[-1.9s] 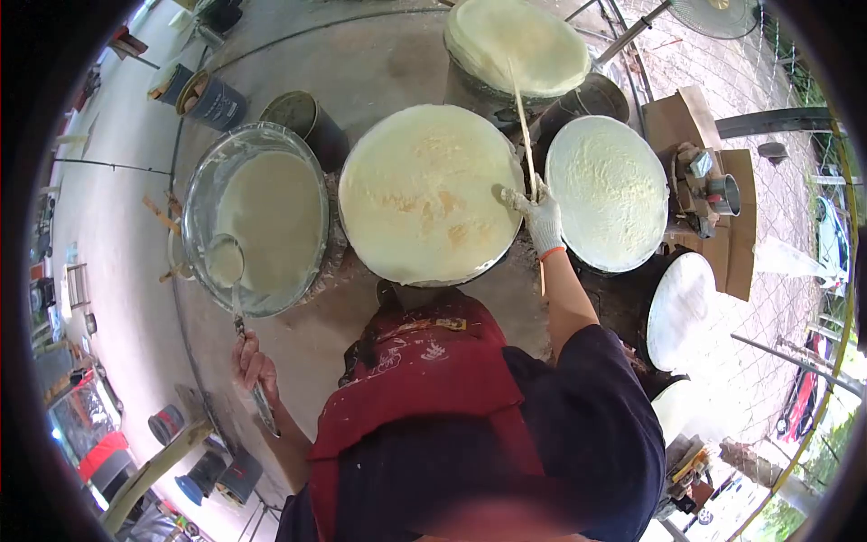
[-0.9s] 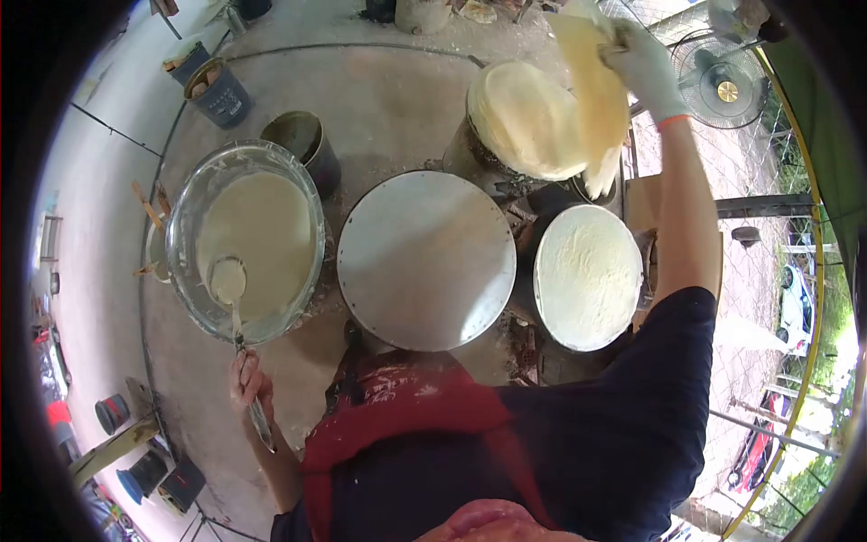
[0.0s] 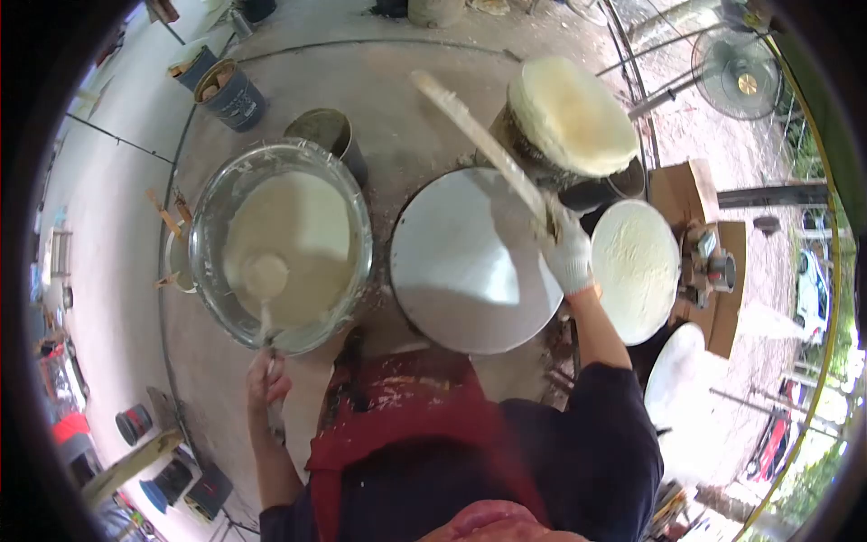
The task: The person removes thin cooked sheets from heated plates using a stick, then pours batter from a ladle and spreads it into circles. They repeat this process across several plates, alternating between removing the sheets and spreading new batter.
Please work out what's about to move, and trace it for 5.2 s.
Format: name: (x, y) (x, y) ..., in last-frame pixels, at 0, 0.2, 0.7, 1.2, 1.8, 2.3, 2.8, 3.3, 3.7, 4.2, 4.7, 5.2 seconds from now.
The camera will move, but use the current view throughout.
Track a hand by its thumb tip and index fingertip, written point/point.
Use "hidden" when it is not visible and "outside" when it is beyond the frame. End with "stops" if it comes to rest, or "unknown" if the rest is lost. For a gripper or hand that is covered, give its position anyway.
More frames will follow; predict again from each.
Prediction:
metal ladle: (268, 339) (288, 305) (296, 311) (272, 412) (189, 310) (514, 299) (476, 251) (379, 260) (350, 279) (356, 318) (354, 328) (386, 296)
long wooden spreading stick: (512, 173) (445, 290) (387, 380) (332, 418) (437, 398) (558, 344) (539, 314) (509, 284) (500, 267) (544, 247) (502, 253) (510, 272)
left hand: (263, 352)/(277, 355) (278, 327)/(275, 329) (295, 316)/(292, 325) (261, 407)/(274, 418) (198, 319)/(216, 327) (507, 298)/(511, 314) (479, 273)/(470, 274) (379, 292)/(378, 301) (352, 309)/(347, 313) (370, 341)/(370, 346) (368, 350)/(370, 354) (387, 333)/(375, 327)
right hand: (542, 225)/(551, 196) (466, 367)/(481, 341) (393, 436)/(406, 419) (361, 474)/(362, 459) (419, 456)/(439, 436) (540, 393)/(549, 378) (531, 342)/(533, 332) (506, 328)/(515, 318) (517, 324)/(519, 308) (557, 284)/(553, 268) (551, 274)/(538, 260) (551, 285)/(539, 280)

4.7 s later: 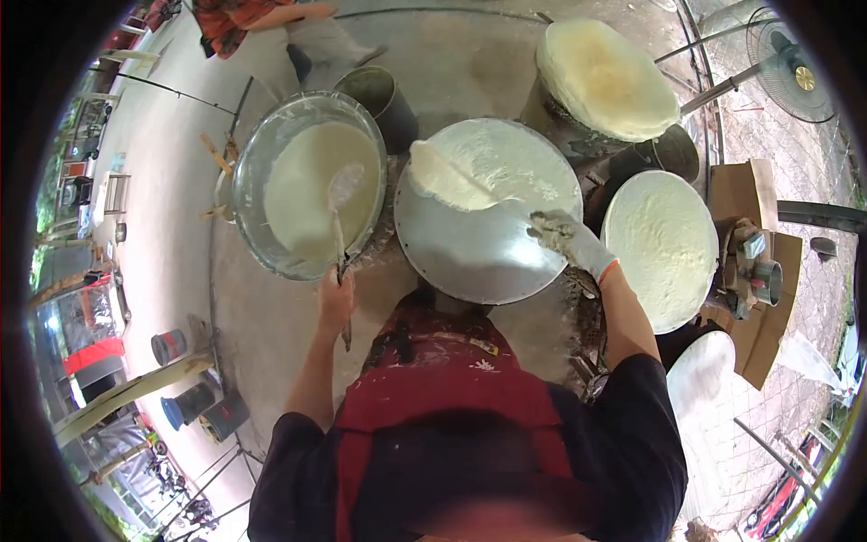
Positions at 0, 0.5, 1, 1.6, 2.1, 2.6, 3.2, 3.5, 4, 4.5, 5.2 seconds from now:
metal ladle: (340, 249) (378, 227) (384, 273) (262, 290) (301, 313) (342, 320) (360, 325) (384, 322) (481, 209) (429, 264) (654, 395)
long wooden spreading stick: (499, 199) (504, 219) (482, 288) (434, 287) (439, 291) (515, 299) (572, 286) (574, 281) (528, 307) (489, 307) (620, 404)
left hand: (349, 272)/(351, 277) (373, 261)/(364, 255) (362, 303)/(356, 304) (268, 308)/(272, 316) (310, 330)/(312, 340) (350, 343)/(348, 353) (369, 348)/(369, 357) (392, 345)/(391, 354) (485, 219)/(477, 229) (437, 266)/(436, 278) (642, 397)/(630, 407)
right hand: (549, 227)/(540, 213) (548, 239)/(537, 233) (473, 328)/(468, 324) (424, 292)/(418, 301) (446, 328)/(458, 327) (525, 337)/(539, 322) (550, 316)/(562, 299) (557, 323)/(560, 310) (529, 344)/(535, 328) (468, 332)/(479, 320) (581, 437)/(589, 427)

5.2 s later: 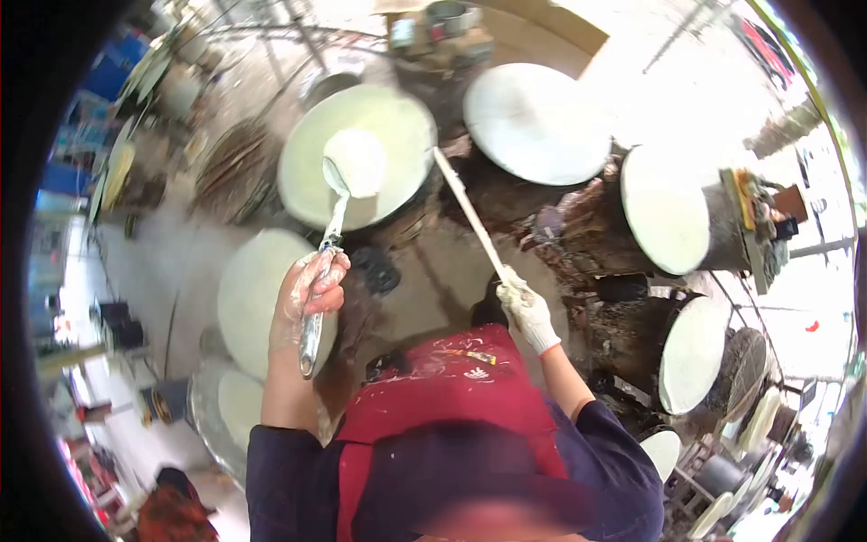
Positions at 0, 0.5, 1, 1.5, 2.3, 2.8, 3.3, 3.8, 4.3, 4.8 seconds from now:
metal ladle: (333, 233) (581, 105) (493, 42) (447, 81) (467, 119) (461, 127) (475, 139) (463, 120) (396, 145) (454, 152)
long wooden spreading stick: (481, 233) (598, 146) (584, 128) (593, 126) (578, 107) (557, 117) (555, 131) (532, 142) (541, 173) (541, 173)
left hand: (324, 252)/(344, 264) (589, 108)/(587, 119) (503, 61)/(502, 66) (455, 103)/(453, 110) (482, 136)/(483, 143) (472, 138)/(471, 145) (477, 163)/(467, 162) (460, 144)/(455, 146) (404, 167)/(402, 174) (467, 172)/(467, 182)
right hand: (506, 292)/(506, 276) (600, 181)/(607, 174) (587, 155)/(587, 155) (598, 149)/(594, 148) (600, 132)/(594, 132) (591, 134)/(580, 132) (596, 145)/(584, 139) (529, 155)/(523, 160) (527, 177)/(521, 185) (555, 199)/(559, 207)

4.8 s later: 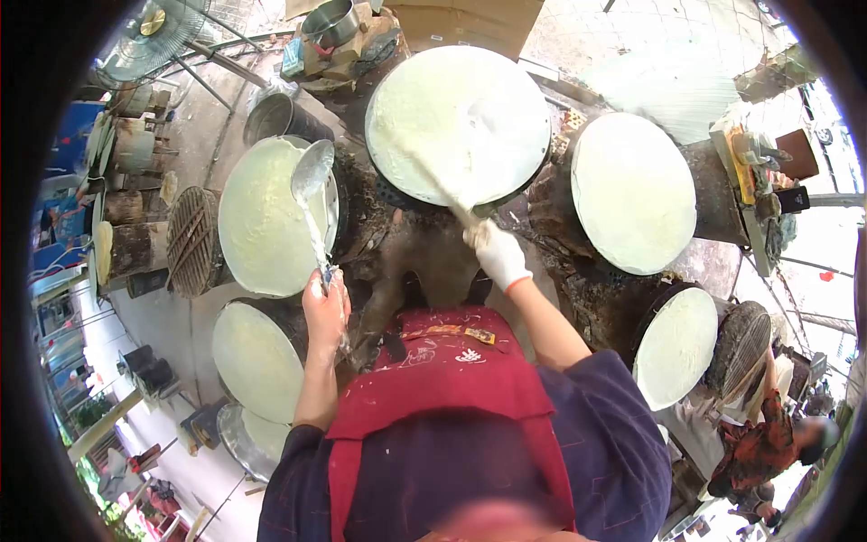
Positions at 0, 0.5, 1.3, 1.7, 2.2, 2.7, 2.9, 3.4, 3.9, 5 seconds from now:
metal ladle: (320, 251) (355, 233) (387, 217) (409, 191) (456, 135) (397, 142) (372, 140) (553, 252) (661, 337) (677, 326)
long wooden spreading stick: (454, 201) (517, 172) (532, 193) (537, 168) (508, 196) (478, 175) (452, 214) (621, 417) (643, 389) (804, 404)
thin round pale cooked sheet: (675, 348) (675, 348) (675, 348) (675, 348) (675, 348) (675, 348) (675, 348) (675, 348) (676, 356) (773, 349)
left hand: (338, 270)/(341, 279) (374, 257)/(377, 267) (405, 243)/(403, 253) (425, 214)/(425, 224) (465, 143)/(463, 150) (371, 141)/(361, 146) (351, 148)/(372, 160) (529, 238)/(545, 269) (645, 335)/(653, 356) (663, 329)/(675, 343)
right hand: (472, 232)/(483, 234) (534, 215)/(546, 199) (536, 219)/(527, 216) (561, 199)/(552, 196) (511, 231)/(507, 223) (482, 219)/(477, 212) (466, 255)/(465, 244) (600, 419)/(611, 414) (650, 410)/(654, 401) (798, 400)/(800, 398)

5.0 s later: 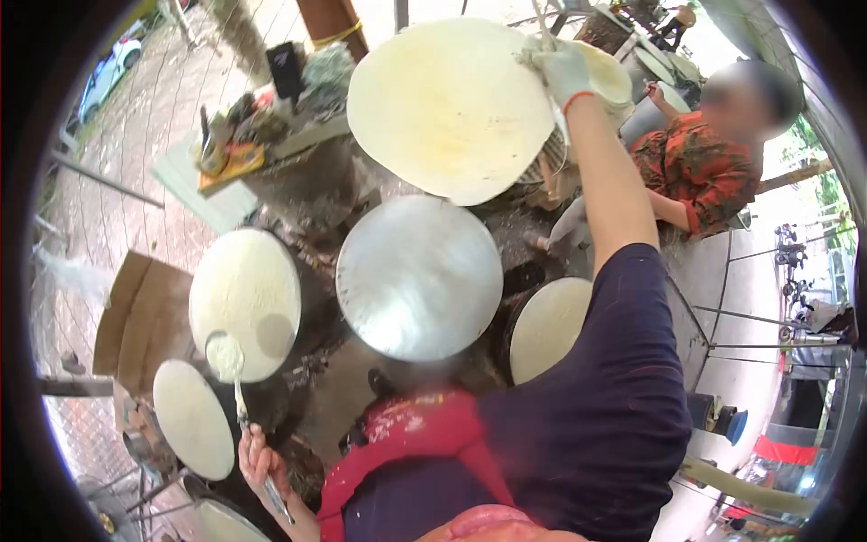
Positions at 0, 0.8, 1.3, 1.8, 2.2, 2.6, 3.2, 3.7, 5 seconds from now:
metal ladle: (242, 416) (289, 491) outside outside outside outside outside (425, 540) (308, 284)
long wooden spreading stick: (546, 41) (549, 222) outside outside outside outside outside (517, 424) (443, 287)
thin round pale cooked sheet: (451, 108) (496, 129) hidden hidden hidden hidden hidden hidden hidden
left hand: (237, 440)/(251, 427) (299, 509)/(308, 505) outside outside outside outside outside outside (316, 317)/(318, 322)
right hand: (532, 58)/(535, 50) (532, 181)/(550, 164) outside outside outside outside outside (536, 459)/(533, 440) (455, 327)/(454, 316)

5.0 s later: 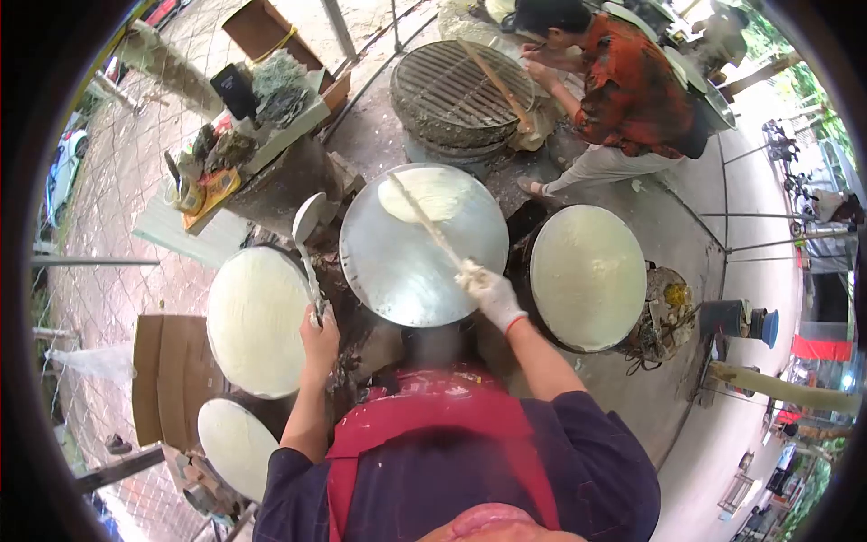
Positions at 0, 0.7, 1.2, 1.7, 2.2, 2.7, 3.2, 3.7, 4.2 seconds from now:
metal ladle: (312, 278) (331, 325) (337, 341) (332, 351) (352, 306) (385, 353) (288, 388) (315, 401) (352, 386)
long wooden spreading stick: (444, 244) (430, 241) (451, 230) (446, 208) (442, 242) (470, 302) (438, 329) (479, 301) (483, 295)
left hand: (329, 307)/(331, 312) (349, 336)/(352, 344) (357, 352)/(362, 356) (353, 363)/(354, 358) (359, 333)/(351, 335) (380, 389)/(372, 384) (304, 415)/(305, 412) (339, 418)/(342, 422) (380, 408)/(382, 413)
right hand: (467, 279)/(464, 269) (463, 265)/(455, 258) (482, 239)/(474, 235) (475, 216)/(466, 212) (479, 243)/(471, 243) (484, 337)/(476, 336) (428, 333)/(429, 338) (475, 315)/(475, 324) (497, 309)/(496, 304)

